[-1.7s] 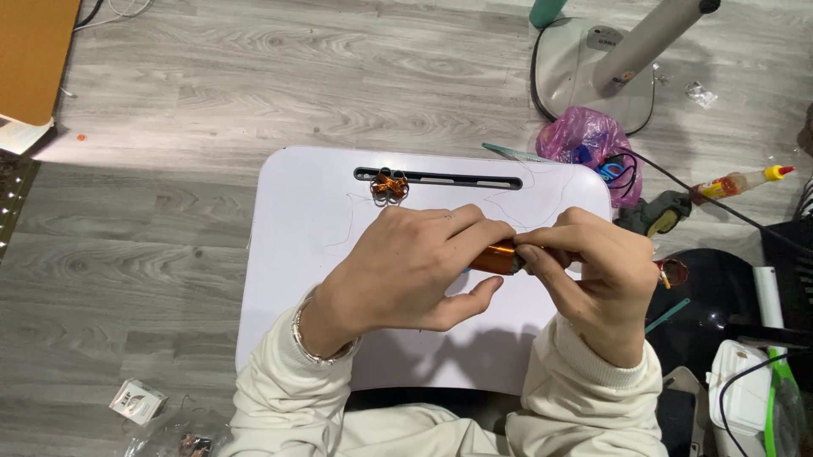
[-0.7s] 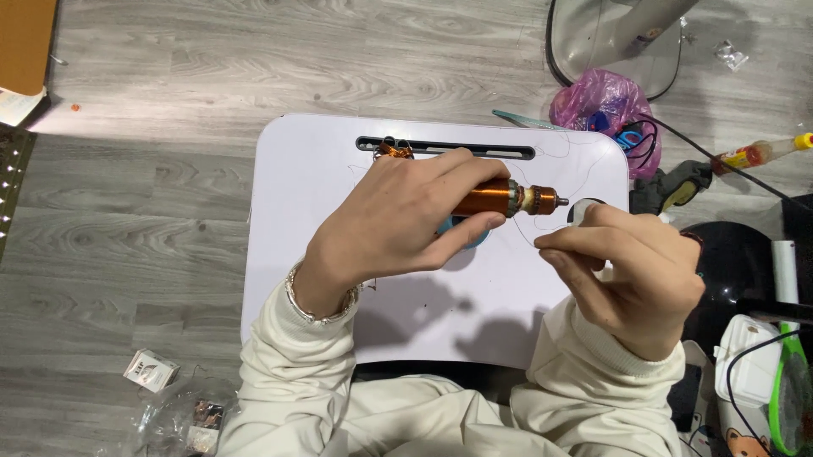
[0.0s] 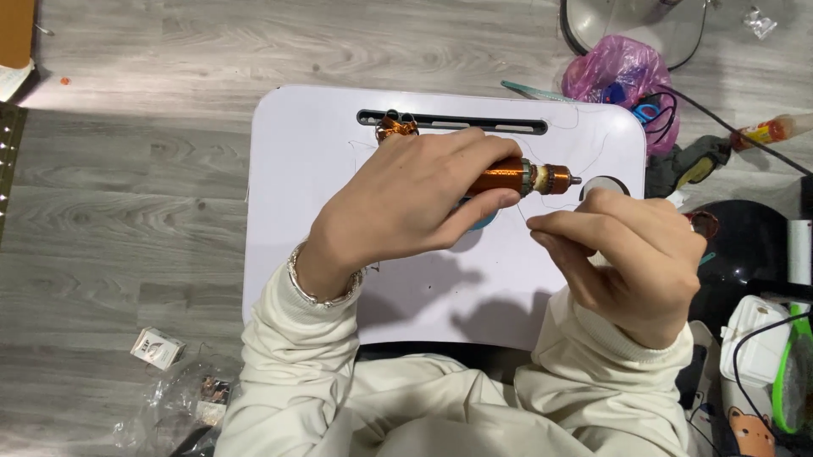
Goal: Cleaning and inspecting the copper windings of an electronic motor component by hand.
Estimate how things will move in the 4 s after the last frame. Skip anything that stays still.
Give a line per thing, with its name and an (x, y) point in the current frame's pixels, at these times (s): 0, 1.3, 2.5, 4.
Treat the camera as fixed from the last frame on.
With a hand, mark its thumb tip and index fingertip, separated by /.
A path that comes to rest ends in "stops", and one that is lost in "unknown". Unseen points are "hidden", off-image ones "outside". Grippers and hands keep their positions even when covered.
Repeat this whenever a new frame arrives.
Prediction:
copper-wound cylindrical motor component: (506, 176) (529, 236) (546, 181) (527, 146)
left hand: (512, 193)/(510, 159) (534, 260)/(565, 199) (545, 179)/(554, 140) (532, 173)/(541, 122)
right hand: (538, 217)/(540, 221) (553, 189)/(543, 197) (548, 190)/(576, 159) (557, 174)/(557, 161)

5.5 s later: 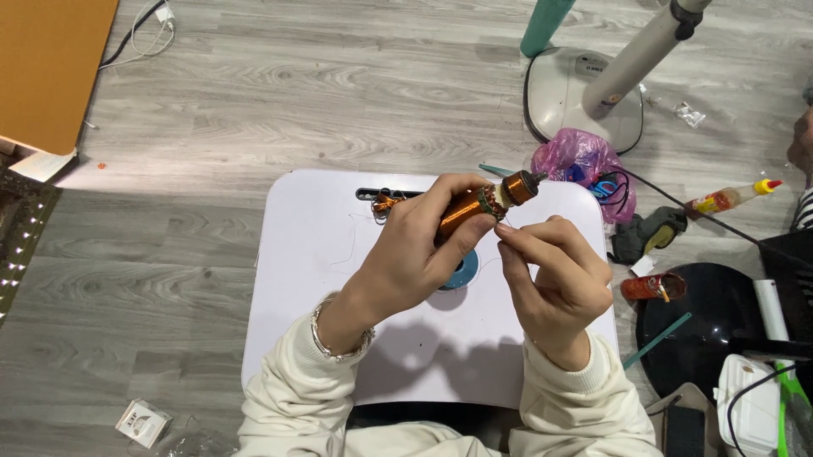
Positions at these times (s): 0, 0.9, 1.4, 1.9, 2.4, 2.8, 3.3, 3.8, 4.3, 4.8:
copper-wound cylindrical motor component: (475, 206) (467, 203) (475, 208) (470, 241) (478, 254) (484, 260) (492, 271) (488, 276) (493, 274) (493, 271)
left hand: (487, 219)/(489, 190) (479, 215)/(484, 186) (483, 218)/(491, 194) (482, 264)/(487, 215) (488, 273)/(485, 235) (493, 274)/(482, 247) (499, 292)/(507, 233) (496, 294)/(508, 234) (497, 296)/(499, 243) (496, 284)/(495, 242)
right hand: (504, 235)/(507, 229) (502, 230)/(501, 221) (510, 225)/(503, 228) (502, 236)/(492, 248) (498, 238)/(501, 240) (498, 239)/(500, 240) (516, 246)/(512, 248) (508, 240)/(509, 245) (505, 231)/(501, 236) (513, 225)/(508, 225)

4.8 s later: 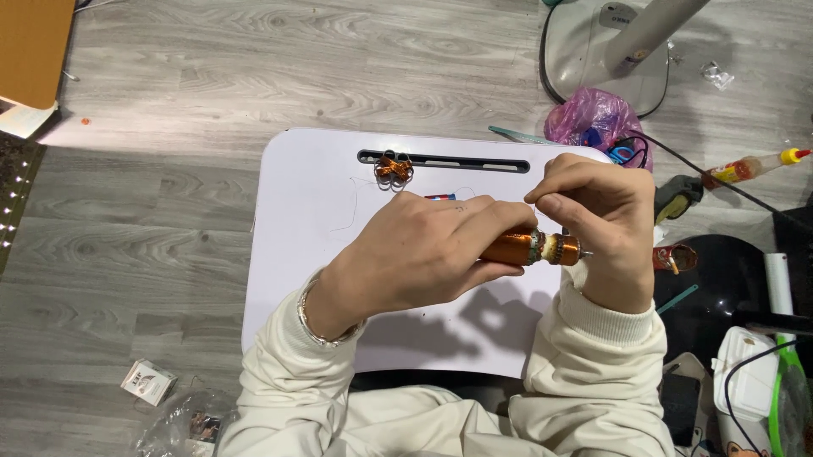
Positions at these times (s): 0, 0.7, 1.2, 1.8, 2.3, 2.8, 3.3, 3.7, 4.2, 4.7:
copper-wound cylindrical motor component: (516, 248) (510, 223) (515, 205) (520, 202) (526, 213) (504, 190) (495, 178) (492, 178) (496, 179) (500, 179)
left hand: (518, 262)/(520, 216) (518, 234)/(509, 201) (518, 209)/(509, 170) (519, 193)/(513, 172) (537, 225)/(532, 184) (518, 221)/(517, 168) (508, 188)/(516, 163) (504, 188)/(518, 168) stops
right hand: (539, 197)/(533, 196) (579, 202)/(567, 169) (522, 212)/(537, 182) (522, 210)/(540, 188) (638, 194)/(555, 156) (541, 213)/(535, 207) (536, 207)/(532, 201) (527, 212)/(532, 197) (527, 215)/(532, 203) (532, 212)/(537, 198)

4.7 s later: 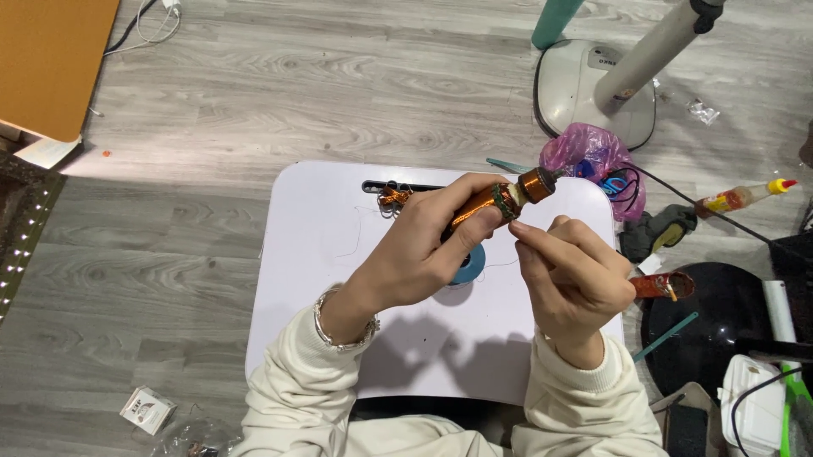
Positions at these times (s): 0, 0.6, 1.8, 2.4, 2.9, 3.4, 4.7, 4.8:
copper-wound cylindrical motor component: (489, 204) (469, 202) (484, 239) (489, 256) (491, 274) (497, 287) (479, 214) (477, 211)
left hand: (496, 212)/(509, 195) (476, 212)/(495, 189) (501, 277)/(499, 216) (502, 277)/(494, 240) (497, 297)/(498, 248) (499, 312)/(521, 262) (488, 231)/(484, 193) (485, 224)/(480, 195)
right hand: (520, 235)/(524, 222) (526, 223)/(522, 218) (513, 258)/(511, 255) (518, 246)/(515, 246) (518, 255)/(517, 263) (514, 253)/(509, 257) (506, 240)/(506, 245) (502, 243)/(501, 245)

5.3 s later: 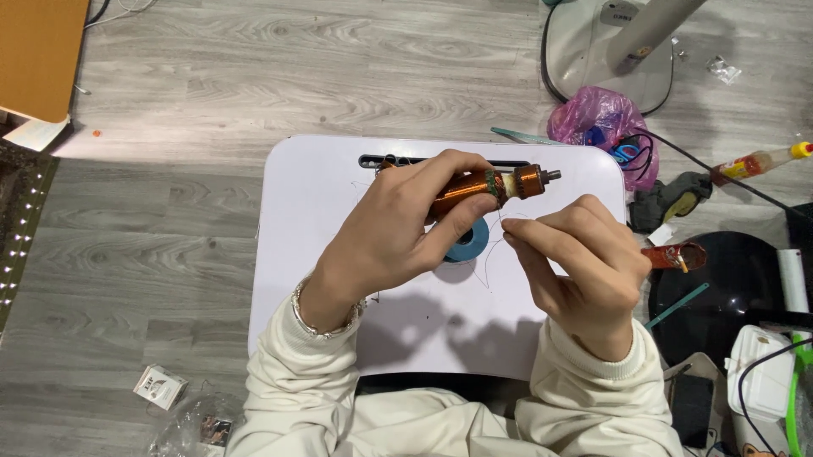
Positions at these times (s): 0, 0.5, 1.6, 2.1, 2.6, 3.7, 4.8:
copper-wound cylindrical motor component: (476, 189) (489, 203) (494, 246) (508, 272) (507, 269) (511, 223) (486, 190)
thin copper wire strand: (495, 241) (500, 248) (524, 213) hidden hidden hidden hidden
left hand: (488, 200)/(487, 177) (494, 225)/(499, 172) (506, 267)/(491, 231) (506, 287)/(536, 234) (508, 286)/(517, 240) (500, 206)/(518, 185) (505, 214)/(501, 153)
right hand: (511, 222)/(512, 224) (515, 226)/(517, 226) (514, 240)/(521, 231) (530, 228)/(524, 236) (514, 217)/(509, 221) (516, 234)/(537, 210) (479, 378)/(483, 383)

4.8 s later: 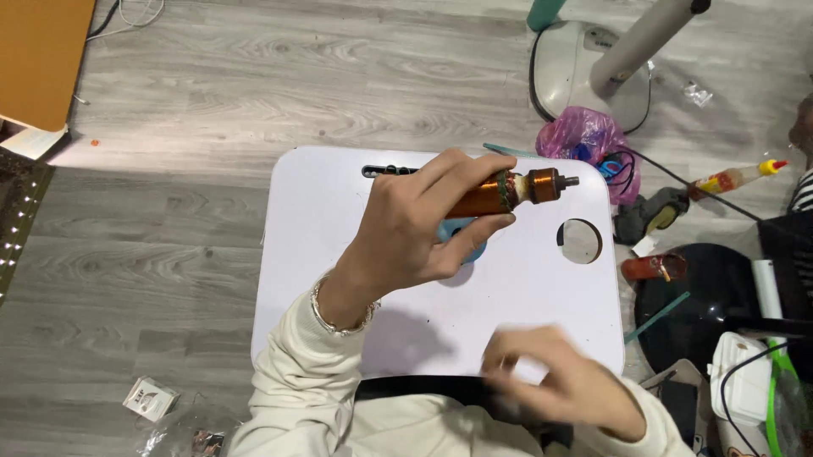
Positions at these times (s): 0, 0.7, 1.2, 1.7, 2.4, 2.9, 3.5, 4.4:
copper-wound cylindrical motor component: (493, 194) (473, 188) (500, 220) (517, 213) (513, 208) (513, 211) (519, 216) (507, 243)
left hand: (510, 216)/(507, 161) (464, 204)/(497, 169) (486, 219)/(523, 210) (511, 226)/(532, 196) (513, 222)/(529, 181) (509, 235)/(524, 190) (515, 234)/(525, 206) (519, 271)/(532, 212)
right hand: (484, 374)/(488, 380) (536, 324)/(537, 305) (535, 227)/(533, 183) (537, 239)/(527, 186) (530, 233)/(526, 184) (532, 230)/(529, 185) (529, 236)/(530, 189) (558, 219)/(519, 187)

